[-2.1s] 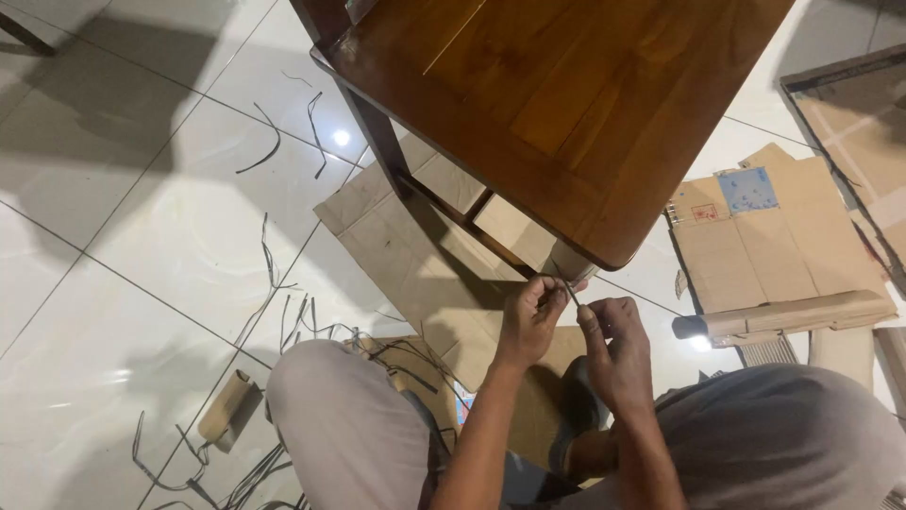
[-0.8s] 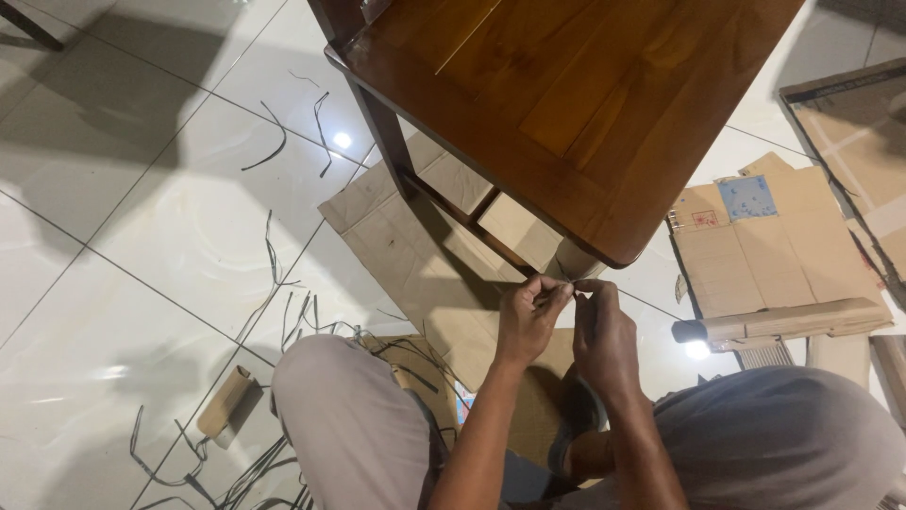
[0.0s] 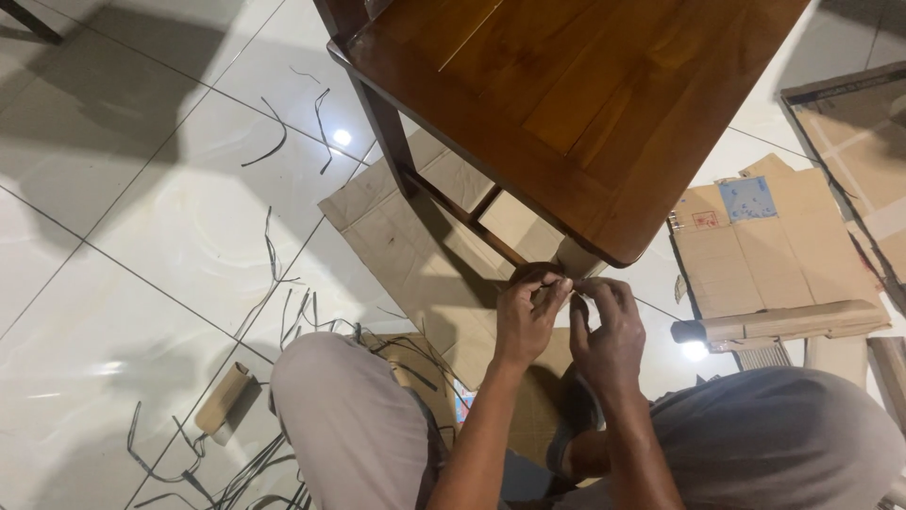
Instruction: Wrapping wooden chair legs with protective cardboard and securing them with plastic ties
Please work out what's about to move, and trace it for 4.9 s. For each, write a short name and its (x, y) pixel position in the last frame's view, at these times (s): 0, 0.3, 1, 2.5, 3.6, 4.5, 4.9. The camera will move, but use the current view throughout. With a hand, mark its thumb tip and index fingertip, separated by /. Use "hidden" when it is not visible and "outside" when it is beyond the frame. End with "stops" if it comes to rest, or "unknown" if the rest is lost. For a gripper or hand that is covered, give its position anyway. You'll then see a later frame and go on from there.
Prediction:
black plastic tie: (571, 280) (571, 281) (576, 279) (574, 273) (585, 279) stops
left hand: (570, 280)/(565, 288) (570, 278)/(562, 286) (574, 274)/(572, 279) (552, 273)/(557, 284) (546, 274)/(546, 288) (546, 257)/(557, 279) (550, 263)/(560, 285)
right hand: (579, 299)/(577, 293) (575, 296)/(577, 297) (577, 289)/(580, 293) (612, 273)/(619, 281) (613, 262)/(622, 251) (594, 280)/(600, 283) (593, 281)/(589, 281)

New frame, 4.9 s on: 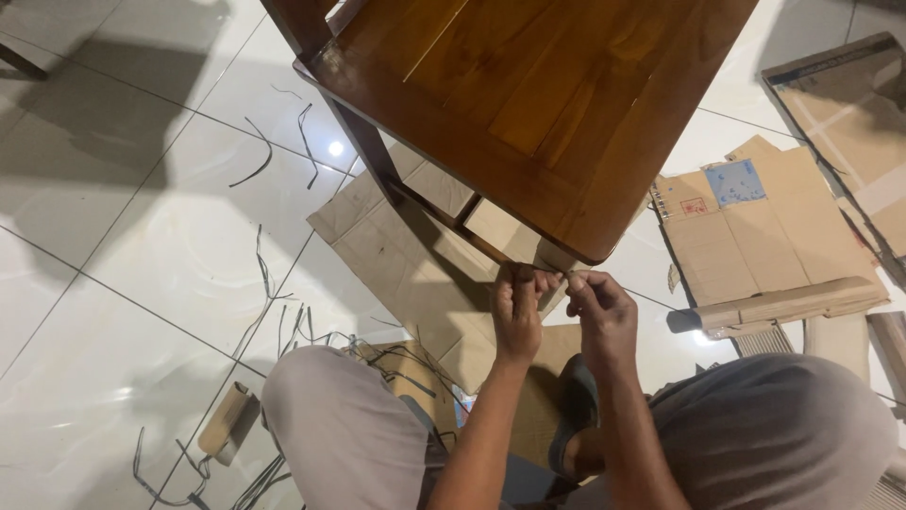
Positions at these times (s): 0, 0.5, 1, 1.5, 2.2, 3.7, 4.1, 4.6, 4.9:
left hand: (526, 267)/(538, 288) (548, 284)/(557, 303) (554, 279)/(566, 276) (550, 274)/(573, 269) (556, 273)/(563, 273) (550, 275)/(553, 271) (549, 277)/(552, 274) (553, 276)/(556, 275) (546, 271)/(549, 273)

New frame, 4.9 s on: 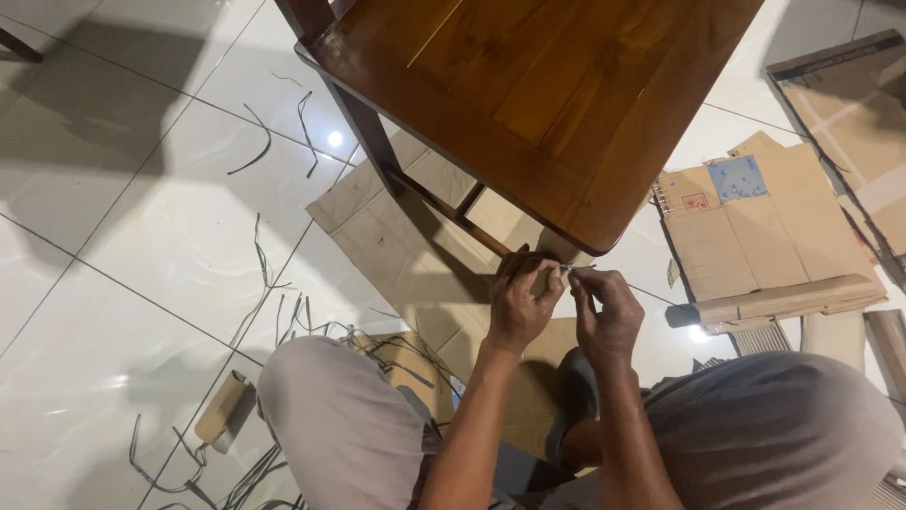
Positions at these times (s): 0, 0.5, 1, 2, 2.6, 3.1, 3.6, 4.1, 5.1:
black plastic tie: (571, 266) (572, 266) (578, 271) (565, 240) stops
black plastic tie: hidden hidden hidden hidden hidden hidden hidden (350, 329) (414, 286)
left hand: (557, 265)/(560, 268) (560, 265)/(557, 263) (573, 259)/(566, 265) (467, 294)/(467, 296) (391, 337)/(389, 336) (355, 365)/(354, 355) (364, 351)/(353, 327) (354, 339)/(349, 337) (402, 280)/(406, 282)
right hand: (579, 275)/(576, 274) (583, 277)/(583, 283) (586, 284)/(584, 292) (486, 314)/(488, 325) (424, 344)/(424, 348) (423, 354)/(428, 348) (417, 350)/(424, 345) (415, 353)/(421, 350) (428, 293)/(422, 304)

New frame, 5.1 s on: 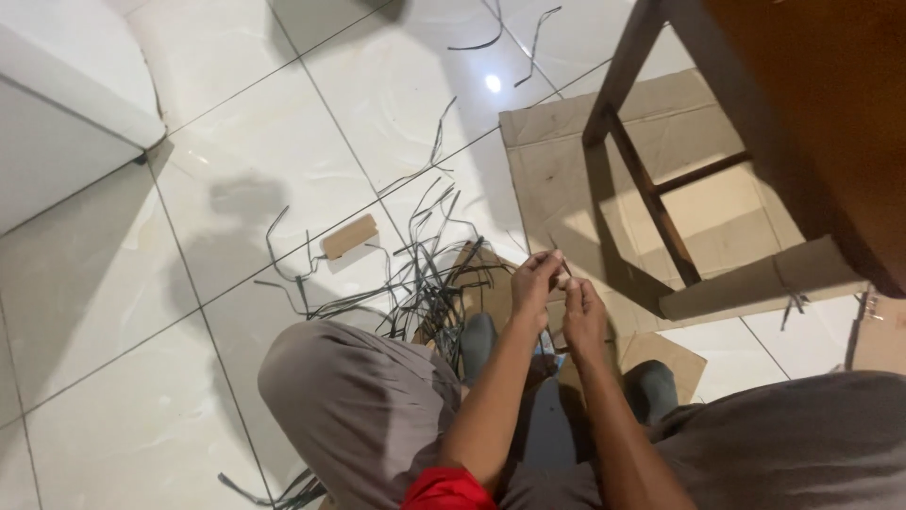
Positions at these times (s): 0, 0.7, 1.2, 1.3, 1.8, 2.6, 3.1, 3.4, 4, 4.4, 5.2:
black plastic tie: (565, 265) (651, 292) (750, 389) (777, 390) (757, 390) (707, 285) (712, 336) (709, 334) (695, 325) (688, 348) (696, 339)
left hand: (559, 253)/(560, 257) (652, 294)/(639, 288) (707, 301)/(695, 296) (710, 295)/(710, 291) (718, 296)/(732, 283) (700, 287)/(705, 295) (680, 325)/(681, 326) (698, 328)/(688, 331) (708, 339)/(693, 337) (703, 340)/(689, 337) (692, 342)/(690, 336)
right hand: (574, 279)/(560, 285) (637, 314)/(641, 303) (730, 410)/(725, 404) (758, 384)/(752, 392) (748, 311)/(758, 331) (740, 311)/(745, 318) (754, 333)/(745, 339) (732, 345)/(722, 345) (678, 351)/(675, 351) (719, 361)/(716, 350) (701, 361)/(700, 350)

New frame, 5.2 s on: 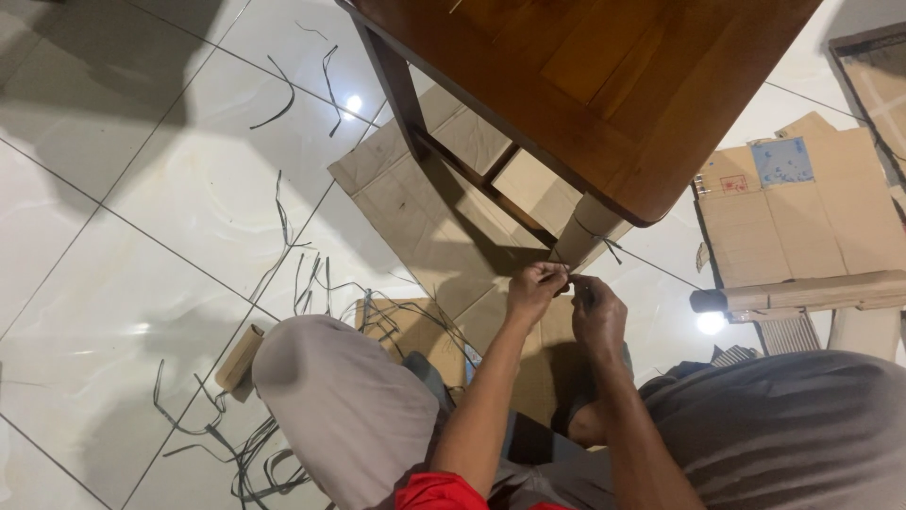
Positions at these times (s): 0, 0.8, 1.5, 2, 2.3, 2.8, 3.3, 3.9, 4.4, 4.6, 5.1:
left hand: (567, 279)/(566, 273) (570, 279)/(563, 277) (563, 284)/(559, 286) (564, 250)/(549, 259) (556, 254)/(570, 267) (567, 279)/(566, 274) (553, 272)/(548, 269) (542, 253)/(540, 262) (560, 248)/(565, 251) (556, 240)/(559, 235) (542, 247)/(547, 259)
right hand: (578, 293)/(573, 283) (588, 296)/(584, 279) (576, 286)/(570, 274) (577, 273)/(575, 279) (580, 271)/(577, 279) (575, 282)/(572, 283) (589, 263)/(586, 266) (599, 247)/(608, 248) (604, 232)/(609, 229) (606, 231)/(612, 232) (595, 251)/(596, 259)

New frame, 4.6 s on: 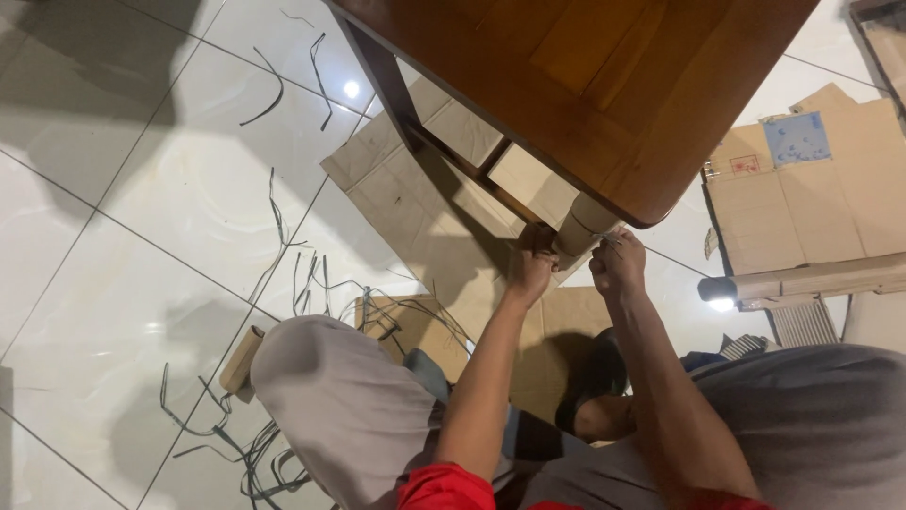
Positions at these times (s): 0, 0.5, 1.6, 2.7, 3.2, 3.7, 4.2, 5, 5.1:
left hand: (554, 241)/(557, 235) (541, 247)/(546, 260) (549, 247)/(552, 252) (563, 262)/(564, 274) (567, 261)/(567, 270) (570, 260)/(566, 267) (568, 266)/(565, 269) (563, 269)/(568, 266) (557, 263)/(559, 262)
right hand: (606, 230)/(613, 231) (595, 252)/(596, 260) (570, 276)/(574, 271) (575, 274)/(573, 273) (575, 276)/(574, 277) (580, 270)/(582, 271) (577, 272)/(576, 273) (578, 268)/(577, 268) (588, 268)/(588, 266)

